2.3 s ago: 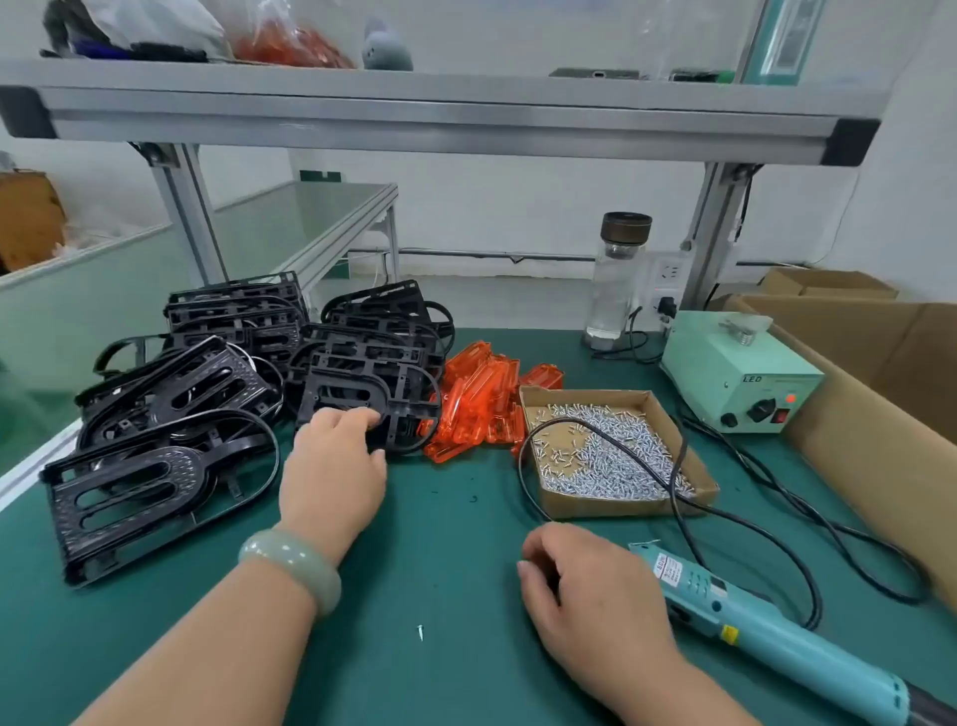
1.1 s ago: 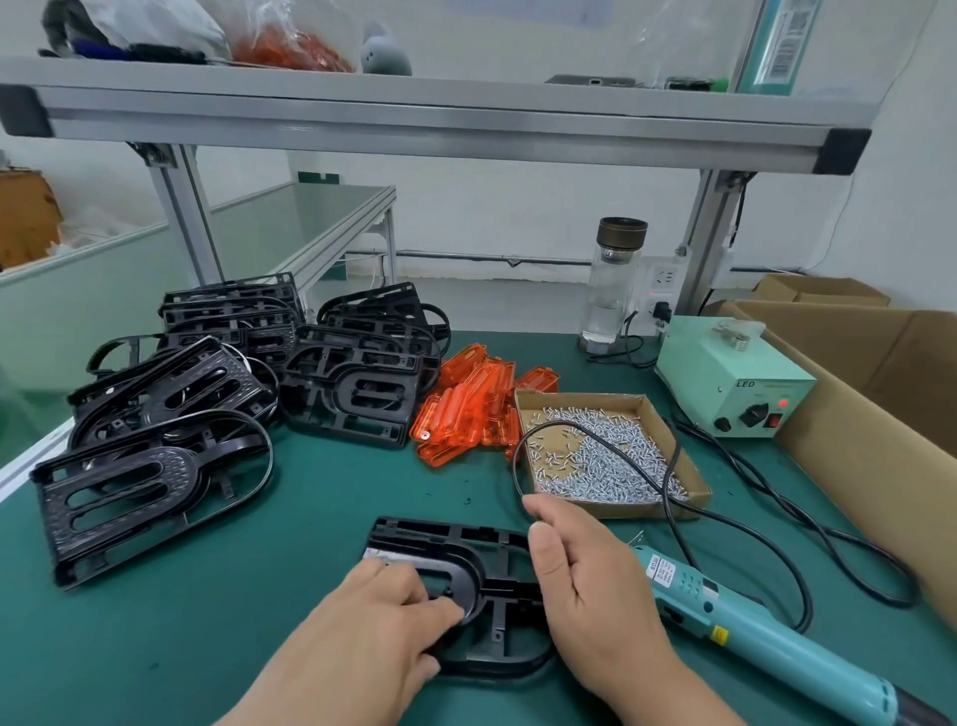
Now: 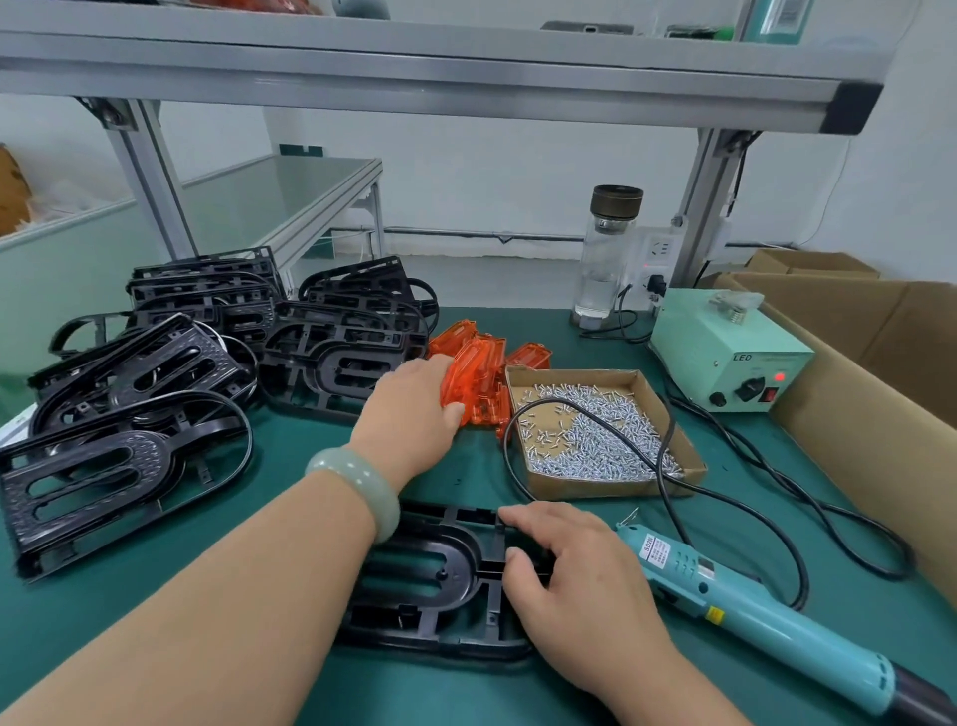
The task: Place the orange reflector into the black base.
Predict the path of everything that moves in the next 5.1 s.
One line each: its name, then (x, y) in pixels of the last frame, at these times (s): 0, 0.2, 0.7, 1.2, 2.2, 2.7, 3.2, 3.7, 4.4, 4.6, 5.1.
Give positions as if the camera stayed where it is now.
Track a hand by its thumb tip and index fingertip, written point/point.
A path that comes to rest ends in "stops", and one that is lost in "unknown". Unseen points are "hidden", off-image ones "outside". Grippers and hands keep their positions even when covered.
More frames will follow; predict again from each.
orange reflector: (453, 409) (457, 407) (417, 435) (434, 483) (422, 476) (425, 486) (426, 557) (416, 566) (420, 566) (419, 566) (399, 561)
left hand: (459, 398)/(450, 356) (459, 404)/(460, 365) (400, 428)/(414, 405) (424, 465)/(432, 453) (409, 442)/(414, 432) (410, 471)/(406, 450) (427, 527)/(410, 526) (413, 537)/(390, 555) (426, 549)/(429, 543) (423, 552)/(426, 549) (402, 553)/(409, 549)

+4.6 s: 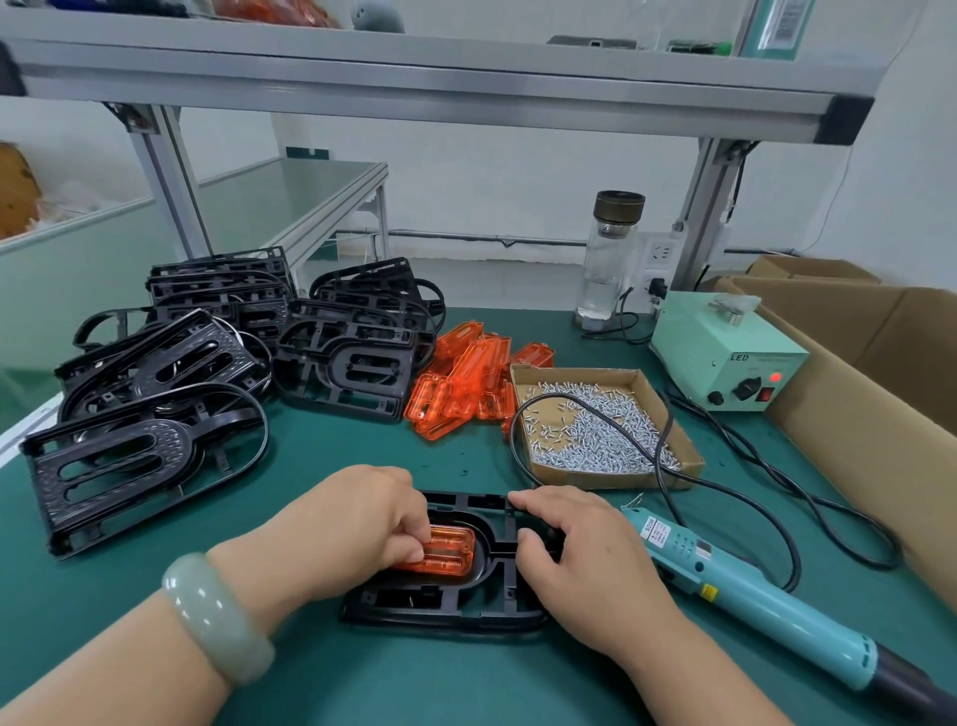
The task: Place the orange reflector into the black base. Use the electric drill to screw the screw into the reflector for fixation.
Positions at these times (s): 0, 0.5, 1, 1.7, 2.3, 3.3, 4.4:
black plastic base: (456, 563) (459, 562) (458, 563) (453, 563) (479, 578) (501, 567) (497, 573)
orange reflector: (429, 549) (410, 545) (422, 556) (420, 555) (447, 570) (469, 551) (469, 562)
teal electric screwdriver: (770, 606) (770, 606) (770, 606) (764, 603) (727, 452) (736, 360) (721, 380)
left hand: (433, 537)/(435, 534) (413, 536)/(419, 534) (429, 540)/(434, 532) (421, 548)/(426, 547) (449, 557)/(454, 558) (468, 548)/(472, 534) (531, 396)/(544, 397)
right hand: (519, 519)/(496, 476) (516, 521)/(496, 478) (518, 519)/(495, 476) (748, 657)/(776, 557) (718, 476)/(700, 501) (684, 353)/(679, 324) (676, 372)/(666, 344)

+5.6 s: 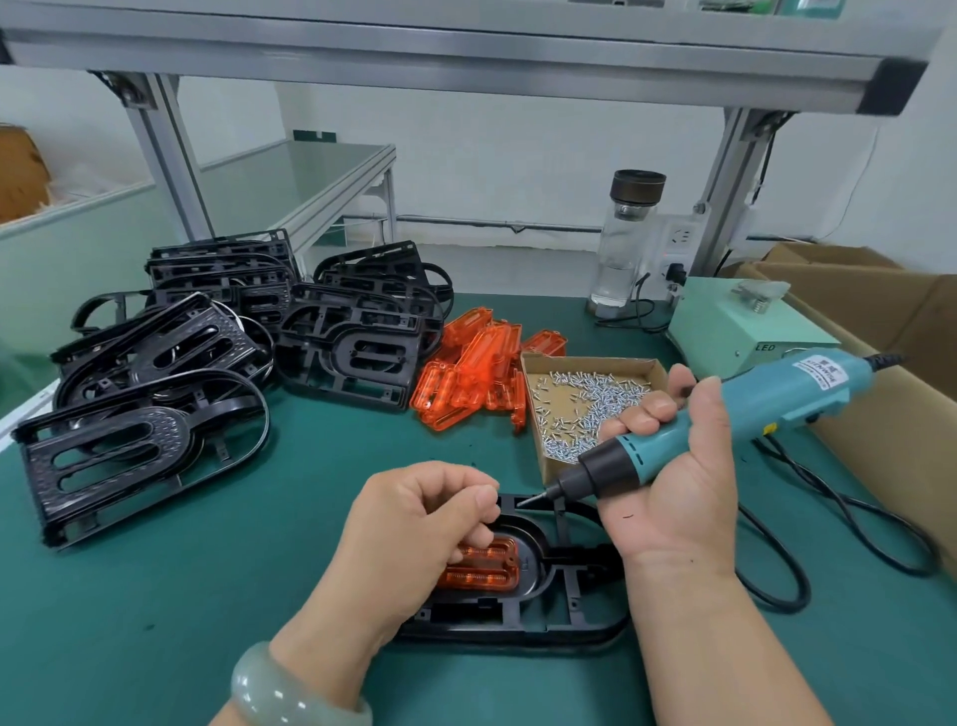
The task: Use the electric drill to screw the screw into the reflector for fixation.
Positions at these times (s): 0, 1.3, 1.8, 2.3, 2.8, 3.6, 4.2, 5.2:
teal electric screwdriver: (715, 422) (730, 417) (736, 411) (743, 405) (690, 371) (648, 369) (605, 351) (740, 370)
small silver screw: (499, 506) (521, 488) (524, 491) (534, 513) (527, 533) (515, 547) stops
left hand: (489, 489)/(503, 490) (516, 479)/(523, 517) (515, 493)/(524, 512) (483, 545)/(495, 543) (491, 535)/(506, 530) stops
right hand: (702, 378)/(675, 367) (765, 395)/(702, 368) unknown

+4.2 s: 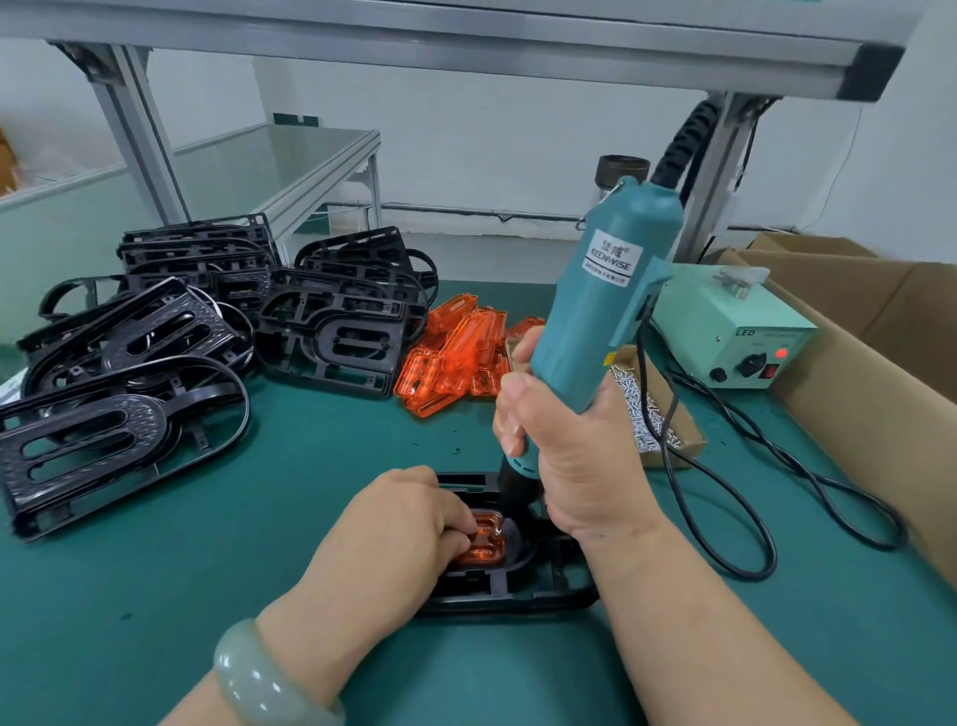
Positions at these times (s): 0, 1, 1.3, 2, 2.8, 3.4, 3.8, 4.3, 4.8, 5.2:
teal electric screwdriver: (586, 332) (718, 351) (722, 370) (705, 373) (694, 376) (689, 389) (681, 401) (681, 395) (689, 391) (666, 396)
left hand: (477, 515)/(493, 503) (476, 515)/(492, 509) (500, 445)/(492, 474) (546, 407)/(545, 406) (520, 370)/(516, 367) (447, 460)/(453, 443) (485, 457)/(498, 472) (490, 454)/(498, 479) (494, 455)/(507, 460) (489, 467)/(495, 483)
right hand: (491, 383)/(513, 362) (631, 346)/(630, 322) (664, 354)/(650, 332) (652, 360)/(635, 337) (636, 354)/(627, 339) (659, 354)/(642, 343) (684, 351)/(661, 349) (677, 348)/(653, 343) (688, 345)/(661, 344) (668, 351)/(639, 344)

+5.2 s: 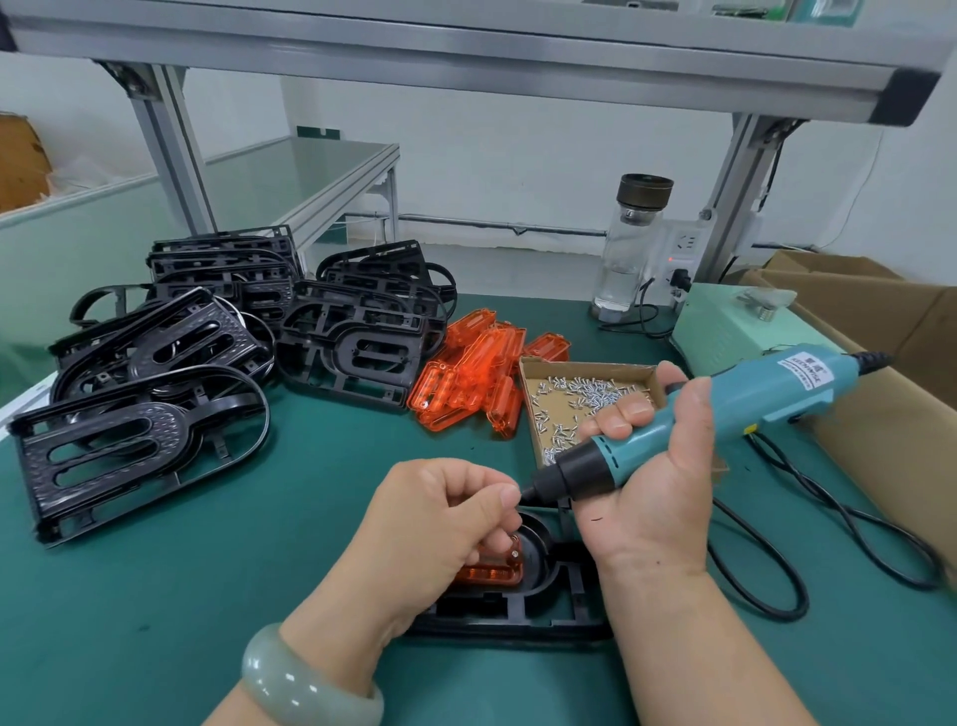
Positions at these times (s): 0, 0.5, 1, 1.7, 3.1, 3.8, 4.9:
black plastic base: (514, 570) (514, 570) (516, 569) (551, 586) stops
orange reflector: (478, 564) (478, 564) (478, 564) (508, 575) stops
teal electric screwdriver: (695, 424) (713, 423) (717, 423) (680, 403) (629, 389) (507, 360) (584, 330)
small silver screw: (518, 487) (510, 495) (505, 509) (491, 545) (473, 564) stops
left hand: (510, 490)/(516, 507) (499, 490)/(505, 510) (444, 526)/(453, 495) (480, 596)/(475, 511) (481, 581)/(482, 470) (491, 588)/(492, 552) (483, 587)/(505, 506)
right hand: (698, 378)/(666, 369) (710, 376)/(677, 372) (710, 379)/(678, 370) (636, 377)/(616, 363) (556, 379)/(552, 366) (434, 415)/(426, 368) (477, 390)/(473, 345)

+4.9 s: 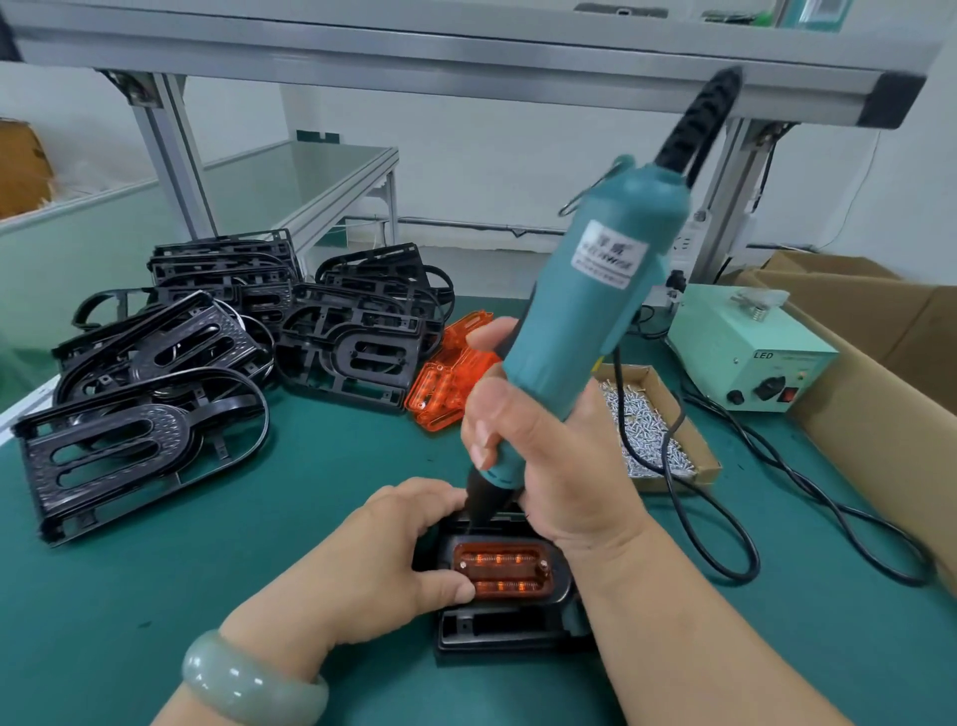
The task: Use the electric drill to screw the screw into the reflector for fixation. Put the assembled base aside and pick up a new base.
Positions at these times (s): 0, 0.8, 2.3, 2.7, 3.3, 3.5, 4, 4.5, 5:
black plastic base: (546, 581) (551, 575) (57, 574) stops
orange reflector: (502, 570) (505, 570) (20, 584) stops
teal electric screwdriver: (571, 329) (757, 413) (726, 417) (720, 415) (712, 415) (717, 412) (755, 422) (743, 420) (740, 419)
black plastic base: (139, 449) (139, 449) (139, 449) (152, 418) (157, 415) (216, 379) (431, 528) (461, 537) (494, 546)
left hand: (478, 583)/(500, 504) (490, 507)/(485, 470) unknown
right hand: (468, 388)/(465, 345) (706, 382)/(692, 365) (690, 382)/(673, 368) (679, 384)/(664, 371) (674, 385)/(656, 371) (679, 384)/(659, 372) (733, 381)/(712, 371) (725, 382)/(701, 372) (722, 379)/(699, 372)

